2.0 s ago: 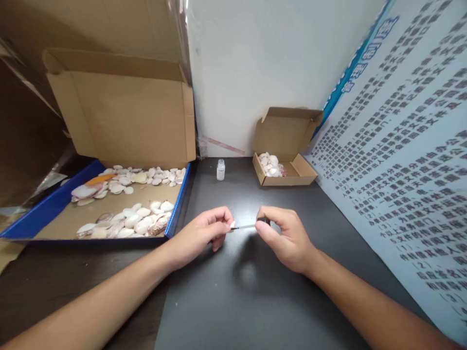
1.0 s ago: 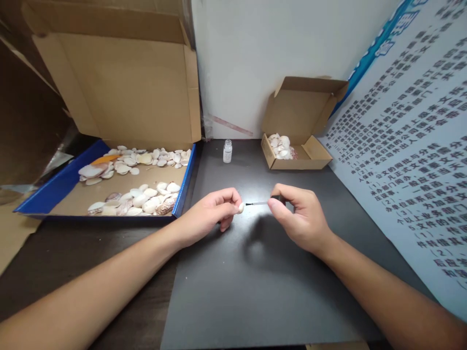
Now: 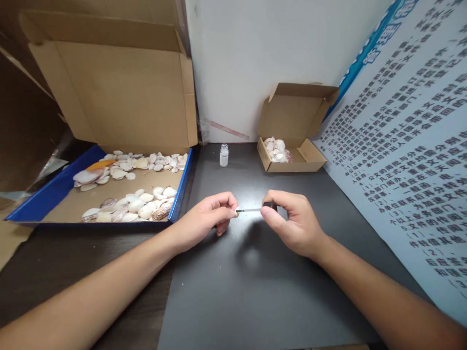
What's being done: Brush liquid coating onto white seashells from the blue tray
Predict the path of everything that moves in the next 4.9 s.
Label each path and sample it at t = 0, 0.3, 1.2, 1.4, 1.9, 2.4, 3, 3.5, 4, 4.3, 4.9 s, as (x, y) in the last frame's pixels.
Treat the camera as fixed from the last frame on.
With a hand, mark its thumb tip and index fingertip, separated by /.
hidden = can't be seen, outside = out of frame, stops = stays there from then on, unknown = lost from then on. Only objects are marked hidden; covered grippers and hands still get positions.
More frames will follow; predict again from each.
small white seashell: (236, 213) (236, 213) (238, 209) (238, 210) (237, 209) (237, 210) (237, 208) (232, 202) stops
left hand: (238, 213)/(233, 216) (238, 213)/(233, 216) (243, 209)/(236, 213) (243, 209)/(236, 213) (240, 209)/(235, 215) (240, 209)/(234, 215) (240, 208)/(235, 213) (233, 202)/(229, 205) (236, 202)/(230, 207) stops
right hand: (259, 207)/(274, 220) (262, 205)/(274, 219) (261, 203)/(275, 217) (261, 202)/(276, 215) (258, 205)/(274, 217) (261, 205)/(276, 217) (261, 205)/(276, 218) (261, 202)/(269, 216) (253, 207)/(264, 218) (258, 203)/(266, 215) (262, 199)/(267, 214)

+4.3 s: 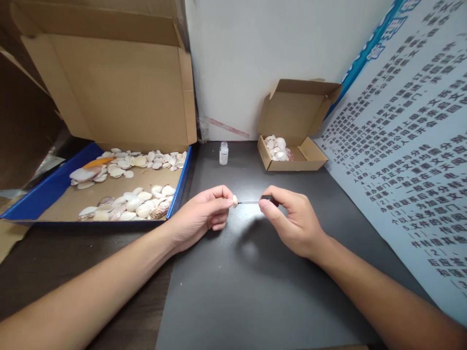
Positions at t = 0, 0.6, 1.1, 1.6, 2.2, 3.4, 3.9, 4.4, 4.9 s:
right hand: (258, 202)/(266, 215) (263, 197)/(267, 213) (257, 203)/(270, 218) (262, 199)/(272, 215) (261, 201)/(269, 213) (256, 207)/(263, 216) (248, 212)/(259, 220) (254, 208)/(263, 217) (250, 210)/(261, 219)

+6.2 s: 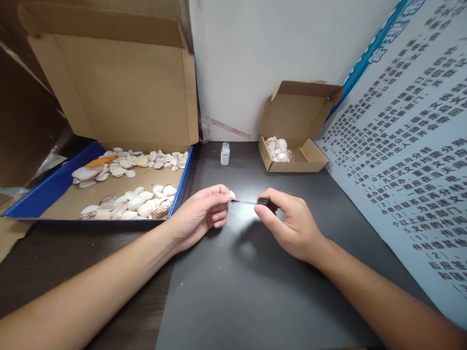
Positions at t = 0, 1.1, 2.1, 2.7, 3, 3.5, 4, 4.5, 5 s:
small white seashell: (233, 195) (234, 198) (233, 197) (235, 198) (235, 198) (233, 199) (231, 198) (230, 199) (229, 205)
left hand: (234, 196)/(229, 202) (238, 198)/(231, 205) (235, 197)/(232, 202) (237, 198)/(234, 202) (237, 200)/(229, 205) (234, 198)/(228, 205) (230, 195)/(229, 202) (231, 198)/(228, 201) (231, 205)/(228, 208)
right hand: (253, 206)/(261, 216) (252, 208)/(266, 220) (254, 207)/(265, 219) (254, 208)/(262, 219) (254, 206)/(263, 216) (264, 199)/(270, 214) (258, 204)/(266, 216) (258, 202)/(263, 213) (260, 201)/(264, 214)

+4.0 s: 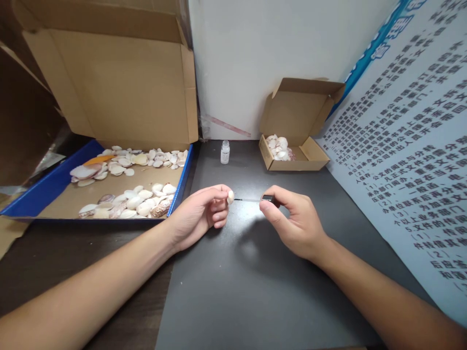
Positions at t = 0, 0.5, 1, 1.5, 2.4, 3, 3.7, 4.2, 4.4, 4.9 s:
small white seashell: (231, 196) (230, 197) (229, 204) (230, 203) (230, 204) (231, 206) stops
left hand: (230, 194)/(229, 200) (231, 197)/(228, 199) (231, 204)/(228, 206) (231, 203)/(225, 207) (230, 205)/(226, 207) (232, 208)/(227, 211) stops

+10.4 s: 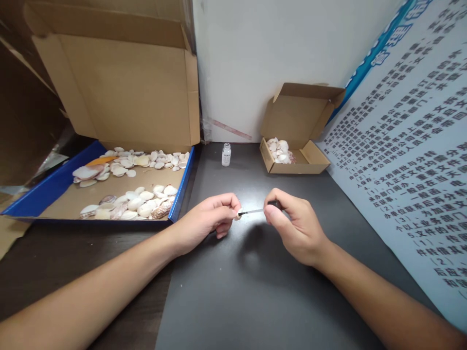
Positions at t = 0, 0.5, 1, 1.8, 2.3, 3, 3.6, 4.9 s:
small white seashell: (238, 214) (238, 214) (238, 212) (238, 212) (233, 202) stops
left hand: (241, 214)/(236, 217) (241, 214)/(236, 217) (240, 212)/(234, 215) (239, 213)/(235, 215) (234, 202)/(230, 205) (235, 199)/(232, 204) (236, 199)/(232, 202) (231, 202)/(229, 205)
right hand: (264, 205)/(272, 220) (263, 204)/(271, 217) (263, 206)/(269, 218) (263, 206)/(270, 217) (267, 206)/(272, 216) (257, 212)/(265, 221) stops

